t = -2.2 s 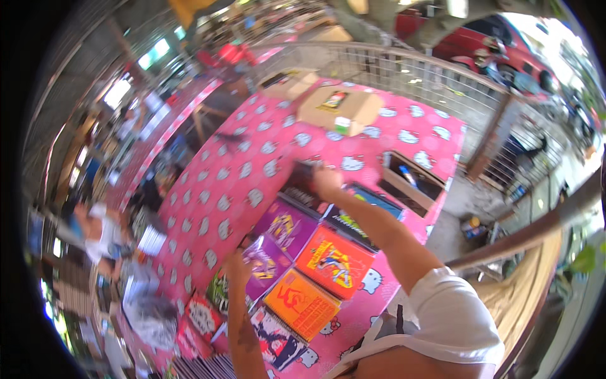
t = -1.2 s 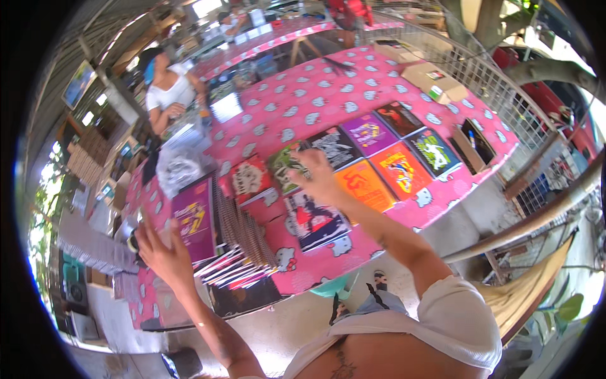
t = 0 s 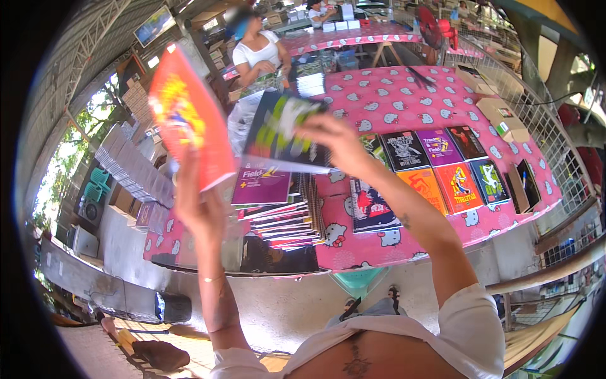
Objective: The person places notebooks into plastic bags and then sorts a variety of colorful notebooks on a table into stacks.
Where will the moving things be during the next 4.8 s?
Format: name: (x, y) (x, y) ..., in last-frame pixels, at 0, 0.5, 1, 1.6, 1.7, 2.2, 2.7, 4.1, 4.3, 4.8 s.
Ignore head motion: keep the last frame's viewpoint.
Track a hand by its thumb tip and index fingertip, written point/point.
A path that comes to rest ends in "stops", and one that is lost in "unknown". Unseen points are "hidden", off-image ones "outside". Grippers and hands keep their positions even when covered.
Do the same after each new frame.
red-orange volleyball notebook: (189, 114) (230, 191) (230, 191) (230, 191) (230, 191) (230, 191) hidden hidden hidden hidden
blue and green badminton notebook: (287, 130) (290, 164) (290, 164) hidden hidden hidden hidden hidden hidden hidden
white and navy karate notebook: (372, 204) (370, 201) (135, 163) (268, 179) (268, 179) (268, 179) hidden hidden hidden hidden
orange gymnastics notebook: (423, 188) (420, 194) (310, 71) (306, 183) (306, 183) (306, 183) hidden hidden hidden hidden
red and white baseball notebook: (315, 154) (315, 154) (315, 154) (325, 155) (325, 155) (295, 132) hidden hidden hidden hidden
pink sports notebook: hidden hidden hidden hidden hidden (234, 149) (268, 150) hidden hidden hidden
purple track and field notebook: (438, 147) (438, 147) (438, 147) (438, 147) (438, 147) (438, 147) (438, 147) (438, 147) (444, 146) (398, 153)
left hand: (207, 179)/(199, 156) (378, 236)/(375, 214) (190, 215)/(176, 191) (240, 186)/(239, 184) (243, 190)/(242, 188) (220, 168)/(222, 164) (238, 212)/(223, 183) (226, 179)/(209, 163) (345, 192)/(334, 175) (395, 159)/(379, 145)
right hand: (331, 145)/(306, 134) (401, 193)/(408, 181) (350, 122)/(333, 104) (319, 175)/(314, 162) (322, 167)/(320, 157) (292, 126)/(279, 119) (374, 132)/(373, 125) (383, 144)/(384, 134) (422, 156)/(428, 144) (456, 142)/(462, 137)

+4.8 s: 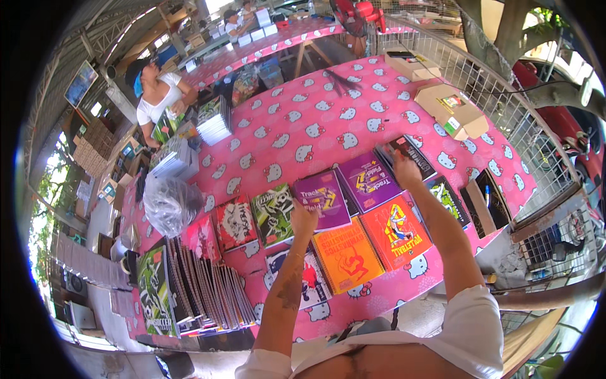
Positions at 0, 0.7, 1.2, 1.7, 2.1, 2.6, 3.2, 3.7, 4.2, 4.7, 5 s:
purple track and field notebook: (321, 199) (78, 296) (155, 289) stops
black basketball notebook: (407, 157) (135, 258) hidden hidden hidden hidden hidden hidden hidden hidden hidden
red-orange volleyball notebook: (398, 230) (398, 230) (398, 230) (398, 230) (398, 230) (392, 230) (408, 236) (74, 287) (151, 313) (151, 313) (260, 331)
blue and green badminton notebook: (447, 204) (447, 204) (447, 204) (435, 208) (465, 202) (459, 211) (496, 191) (188, 280) (236, 289) (261, 293) (270, 293)
left hand: (316, 210)/(294, 197) (96, 311)/(92, 295) (340, 315)/(333, 293) (387, 245)/(391, 225) (391, 283)/(394, 263) (397, 263)/(402, 253) (413, 255)/(425, 248) unknown
right hand: (394, 162)/(402, 152) (170, 270)/(153, 264) (390, 211)/(392, 197) (441, 210)/(457, 197) (474, 202)/(485, 193) (471, 211)/(480, 198) (493, 201)/(496, 192) (241, 248)/(236, 214) (316, 251)/(333, 224) (340, 248)/(348, 225) (276, 265)/(275, 253)

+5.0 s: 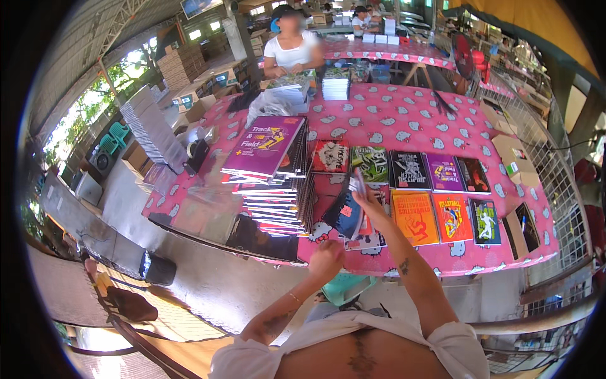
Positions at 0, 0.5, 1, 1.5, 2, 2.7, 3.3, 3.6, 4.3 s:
red-orange volleyball notebook: (358, 201) (366, 205) (259, 107) (233, 137) (225, 137) (248, 133) stops
blue and green badminton notebook: (343, 210) (345, 200) (309, 137) (284, 142) (284, 157) hidden hidden hidden hidden
white and navy karate notebook: (371, 232) (371, 232) (371, 232) (371, 232) (371, 232) (362, 220) (205, 182) (198, 93) (274, 165)
orange gymnastics notebook: (415, 217) (415, 217) (415, 217) (415, 217) (415, 217) (403, 214) (399, 116) (259, 117) (311, 197)
left hand: (346, 253)/(343, 241) (355, 236)/(350, 208) (255, 136)/(217, 123) (243, 146)/(232, 130) (242, 139)/(247, 128) (352, 234)/(339, 220) (157, 154)/(152, 140) (208, 64)/(219, 50) (256, 165)/(256, 157)
right hand: (361, 190)/(358, 186) (382, 191)/(368, 190) (315, 113)/(334, 92) (294, 127)/(307, 120) (285, 123)/(300, 121) (389, 224)/(408, 211) (419, 130)/(438, 98) (278, 122)/(291, 101) (339, 162)/(338, 158)

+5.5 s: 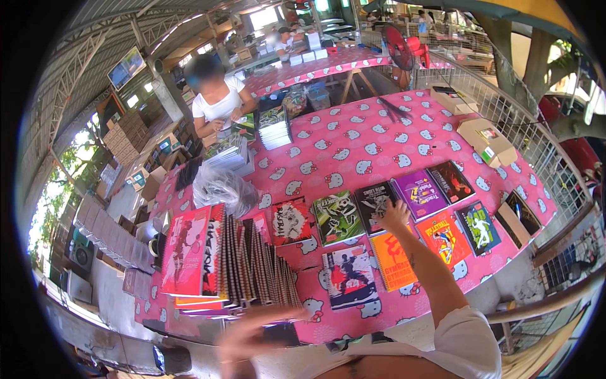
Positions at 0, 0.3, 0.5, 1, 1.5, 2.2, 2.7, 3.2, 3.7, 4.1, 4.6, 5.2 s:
green soccer notebook: (337, 217) (332, 217) (329, 216) (307, 332) (163, 276) (185, 261) (185, 261) (185, 261) (185, 261) hidden hidden hidden
black jiujitsu notebook: (377, 206) (377, 208) (384, 202) (364, 128) (198, 274) hidden hidden hidden hidden hidden hidden hidden
purple track and field notebook: (419, 194) (419, 194) (419, 194) (419, 194) (419, 194) (423, 188) (393, 215) (405, 204) (97, 315) (177, 266) (184, 257) (184, 257)
black basketball notebook: (451, 182) (451, 182) (451, 182) (451, 182) (451, 182) (451, 182) (452, 176) (525, 173) (276, 300) hidden hidden hidden
red-orange volleyball notebook: (444, 239) (444, 239) (444, 239) (444, 239) (444, 239) (444, 239) (444, 239) (444, 239) (444, 239) (444, 239) (444, 239) (450, 269)
blue and green badminton notebook: (478, 227) (478, 227) (478, 227) (478, 227) (478, 227) (478, 227) (478, 227) (478, 227) (478, 227) (478, 227) (481, 224) (491, 212)
left hand: (267, 332)/(264, 285) (334, 233)/(316, 228) (322, 227)/(308, 225) (229, 322)/(225, 312) (140, 217)/(145, 198) (343, 319)/(342, 294) (387, 216)/(392, 189) (394, 221)/(390, 210) (93, 326)/(74, 309) (148, 274)/(136, 254) (446, 300)/(447, 272) (459, 298)/(468, 287)
right hand: (377, 217)/(389, 199) (375, 218)/(388, 193) (398, 197)/(398, 179) (394, 133)/(404, 97) (212, 258)/(211, 226) (403, 209)/(413, 193) (450, 186)/(464, 175) (504, 171)/(509, 160) (398, 194)/(390, 160) (230, 243)/(251, 212) (461, 242)/(473, 227) (495, 231)/(497, 215)

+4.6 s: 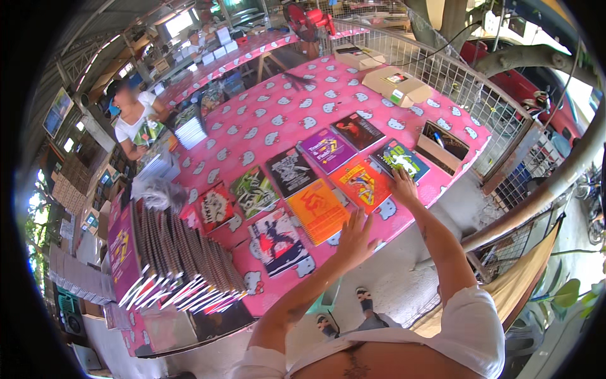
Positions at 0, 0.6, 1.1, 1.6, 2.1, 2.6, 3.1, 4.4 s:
red-orange volleyball notebook: (364, 184) (380, 212) (380, 164) (368, 208) stops
blue and green badminton notebook: (400, 162) (404, 147) (381, 210) (386, 177) stops
white and navy karate notebook: (277, 242) (277, 242) (277, 242) (275, 236) (263, 271) (376, 208) (376, 215) (376, 215)
orange gymnastics notebook: (319, 210) (319, 210) (319, 210) (319, 210) (308, 217) (393, 190) (339, 140) (339, 140)
red and white baseball notebook: (215, 208) (215, 208) (215, 208) (215, 208) (215, 208) (215, 208) (221, 205) (392, 195)
left hand: (379, 241)/(369, 213) (396, 237)/(401, 224) (366, 202)/(370, 190) (286, 244)/(264, 241) (256, 284)/(247, 284) (360, 218)/(344, 209) (208, 217)/(205, 221) (209, 193)/(195, 189)
right hand: (384, 184)/(393, 168) (415, 165)/(413, 149) (399, 193)/(386, 190) (353, 206)/(344, 198) (297, 228)/(285, 217) (405, 180)/(412, 171) (417, 162)/(415, 156) (404, 185)/(412, 171)

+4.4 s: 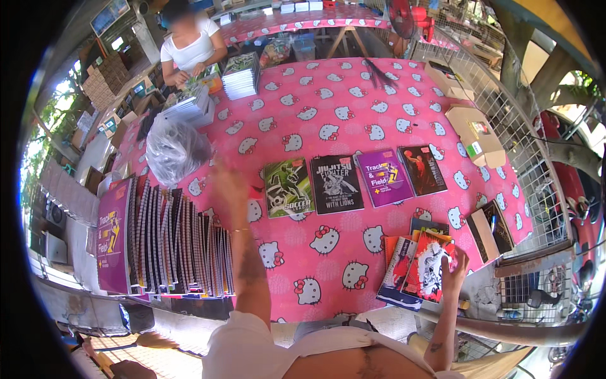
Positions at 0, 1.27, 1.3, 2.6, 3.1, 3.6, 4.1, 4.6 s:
red-orange volleyball notebook: (390, 251) hidden hidden hidden hidden hidden (156, 312) (110, 272)
red and white baseball notebook: (429, 266) (471, 295) (471, 295) hidden hidden hidden hidden hidden
green soccer notebook: (289, 188) (350, 175) (376, 187) hidden hidden hidden hidden hidden
black jiujitsu notebook: (336, 184) (417, 228) (429, 245) hidden hidden hidden hidden hidden
purple track and field notebook: (383, 177) (383, 177) (383, 177) (413, 265) (409, 273) (209, 355) hidden hidden
left hand: (235, 172)/(221, 160) (320, 210)/(295, 161) (342, 224)/(323, 175) (392, 261)/(378, 243) (382, 290)/(374, 268) outside/(209, 378) (149, 351)/(146, 347) (93, 289)/(85, 283)
right hand: (443, 257)/(457, 245) (443, 223)/(439, 206) (446, 231)/(441, 216) (457, 250)/(458, 243) (426, 266)/(420, 256) (232, 323)/(232, 330) (144, 336)/(136, 320) (94, 277)/(89, 256)

